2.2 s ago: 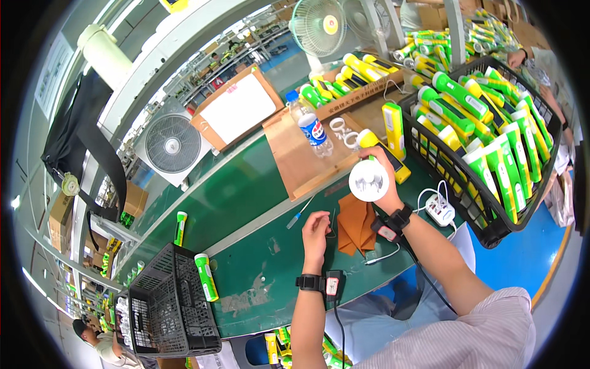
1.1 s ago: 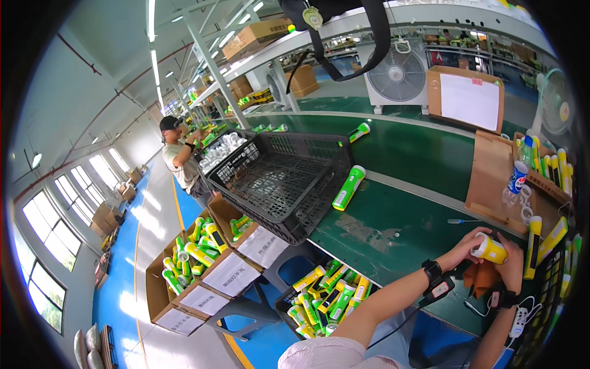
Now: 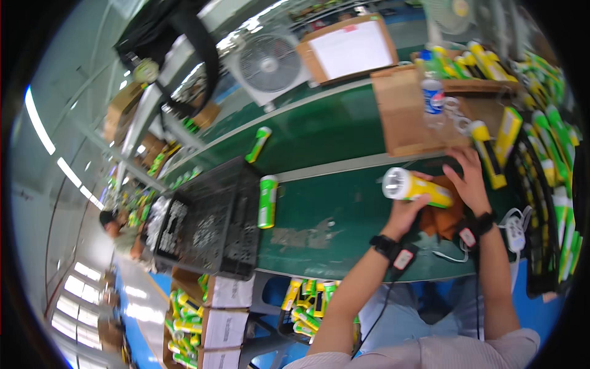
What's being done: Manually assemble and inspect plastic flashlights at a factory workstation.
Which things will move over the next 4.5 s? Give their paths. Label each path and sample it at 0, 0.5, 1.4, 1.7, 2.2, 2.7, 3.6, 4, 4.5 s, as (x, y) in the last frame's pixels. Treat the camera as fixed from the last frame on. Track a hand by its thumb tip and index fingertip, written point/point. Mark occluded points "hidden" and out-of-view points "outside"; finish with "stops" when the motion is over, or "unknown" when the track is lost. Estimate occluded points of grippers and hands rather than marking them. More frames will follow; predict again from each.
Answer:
green and yellow flashlight: (417, 188) (390, 190) (405, 194) (404, 207) (425, 218) (425, 217) (410, 191) (421, 193) (407, 194)
yellow and green flashlight: (489, 155) (475, 156) (451, 216) (448, 187) (447, 187) (443, 187) (453, 176) (454, 184) (434, 187)
left hand: (429, 196)/(421, 176) (407, 193)/(391, 182) (411, 190)/(401, 181) (414, 195)/(405, 186) (437, 216)/(439, 193) (438, 215)/(433, 194) (427, 193)/(416, 184) (436, 196)/(427, 180) (428, 204)/(423, 193)
right hand: (447, 170)/(452, 153) (473, 172)/(486, 152) (432, 218)/(426, 189) (438, 186)/(446, 172) (440, 185)/(448, 173) (432, 192)/(440, 175) (444, 192)/(457, 161) (443, 203)/(450, 175) (419, 204)/(423, 183)

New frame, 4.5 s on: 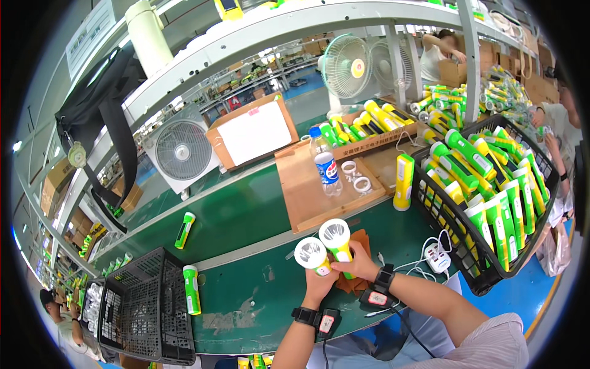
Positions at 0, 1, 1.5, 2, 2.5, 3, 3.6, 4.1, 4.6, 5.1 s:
green and yellow flashlight: (317, 260) (319, 243) (328, 242) (333, 249) (323, 245) (324, 246) (321, 246) (323, 248) (333, 253) (315, 253)
yellow and green flashlight: (340, 247) (344, 240) (352, 238) (351, 237) (348, 245) (348, 243) (348, 244) (348, 243) (349, 240) (338, 253)
left hand: (340, 263)/(332, 255) (337, 254)/(324, 243) (345, 254)/(326, 235) (344, 256)/(326, 238) (343, 257)/(325, 239) (342, 258)/(326, 241) (342, 259)/(327, 245) (340, 262)/(327, 242) (344, 261)/(332, 245) (336, 260)/(323, 248)
right hand: (331, 266)/(330, 246) (337, 255)/(339, 246) (344, 255)/(343, 239) (341, 255)/(340, 237) (341, 262)/(341, 243) (342, 262)/(339, 245) (342, 264)/(342, 247) (340, 266)/(336, 249) (341, 261)/(336, 244) (333, 275)/(333, 256)

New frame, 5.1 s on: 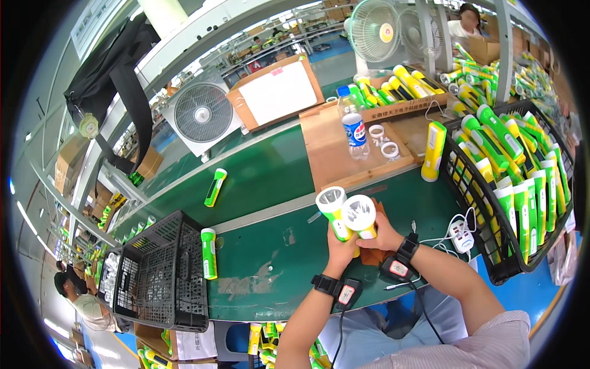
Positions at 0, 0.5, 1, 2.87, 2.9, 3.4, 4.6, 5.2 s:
green and yellow flashlight: (338, 219) (343, 220) (349, 222) (396, 179) stops
yellow and green flashlight: (362, 220) (370, 215) (373, 210) (416, 175) stops
green and yellow flashlight: (215, 187) (215, 187) (215, 187) (218, 187) (223, 186) (252, 169) (351, 219) (357, 224)
left hand: (359, 229)/(347, 214) (363, 231)/(351, 217) (368, 232)/(355, 213) (235, 200)/(213, 193) (236, 202)/(213, 194) (249, 172)/(257, 179) (342, 203)/(355, 200) (354, 204)/(360, 204)
right hand: (356, 243)/(357, 223) (359, 237)/(358, 221) (362, 229)/(358, 216) (360, 247)/(375, 246) (359, 249)/(374, 247) (352, 241)/(364, 240) (367, 252)/(358, 227) (370, 258)/(364, 234)

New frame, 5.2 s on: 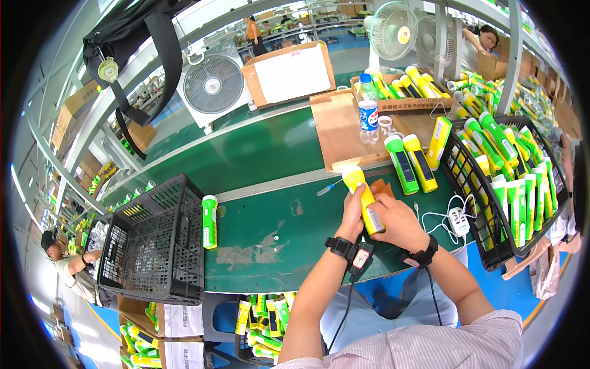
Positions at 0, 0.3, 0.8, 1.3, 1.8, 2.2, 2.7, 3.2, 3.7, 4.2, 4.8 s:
green and yellow flashlight: (364, 200) (362, 204) (366, 206) (365, 201) (368, 201) (373, 205) (370, 201) (364, 198) (367, 195) (367, 198) (340, 190)
white USB charging cable: (429, 217) (429, 217) (429, 217) (429, 217) (429, 217) (429, 217) (420, 217) (428, 198) (429, 196) (429, 198) (426, 206)
left hand: (361, 183)/(365, 184) (359, 180)/(365, 185) (363, 183)/(372, 192) (350, 179)/(368, 181) (364, 180)/(369, 179) (369, 184)/(376, 187) (366, 181)/(371, 182) (360, 183)/(342, 168) (366, 182)/(354, 169) (369, 186)/(354, 169) (330, 178)/(335, 169)
right hand: (375, 234)/(373, 208) (373, 239)/(373, 212) (380, 266)/(383, 259) (384, 263)/(392, 252) (381, 260)/(388, 252) (376, 223)/(387, 209) (411, 199)/(413, 190) (376, 188)/(375, 182) (382, 184)/(383, 181) (381, 187)/(382, 185) (389, 173)/(389, 166)

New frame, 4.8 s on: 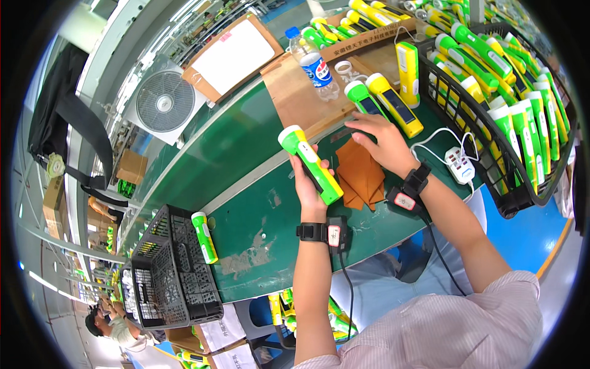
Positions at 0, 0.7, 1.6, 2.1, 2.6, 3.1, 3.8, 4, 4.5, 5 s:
green and yellow flashlight: (311, 166) (318, 147) (388, 166) hidden (519, 49) hidden hidden hidden hidden hidden
left hand: (293, 158)/(298, 144) (319, 155)/(303, 141) (315, 163)/(319, 158) (288, 159)/(304, 168) (296, 160)/(311, 168) (307, 155)/(320, 161) (322, 151)/(324, 140) (337, 149)/(328, 140) (338, 152)/(316, 143) outside
right hand: (357, 131)/(354, 123) (343, 179)/(345, 145) (353, 151)/(352, 129) unknown

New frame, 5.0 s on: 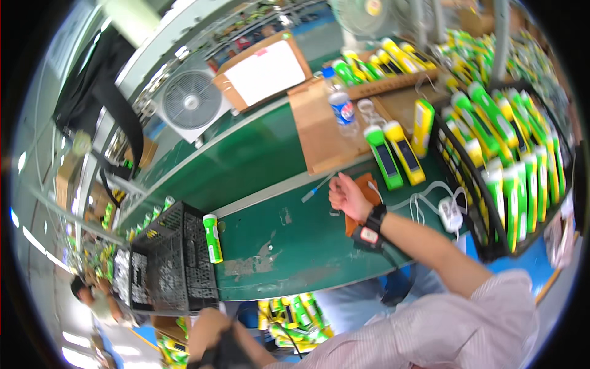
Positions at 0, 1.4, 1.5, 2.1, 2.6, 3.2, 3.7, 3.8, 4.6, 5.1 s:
right hand: (337, 174)/(335, 191) (314, 184)/(319, 196) (314, 184)/(318, 198) (321, 182)/(320, 197) (329, 176)/(328, 192) (335, 181)/(334, 192) (324, 181)/(323, 192) (332, 172)/(329, 184) (341, 168)/(334, 181) (341, 171)/(325, 162)

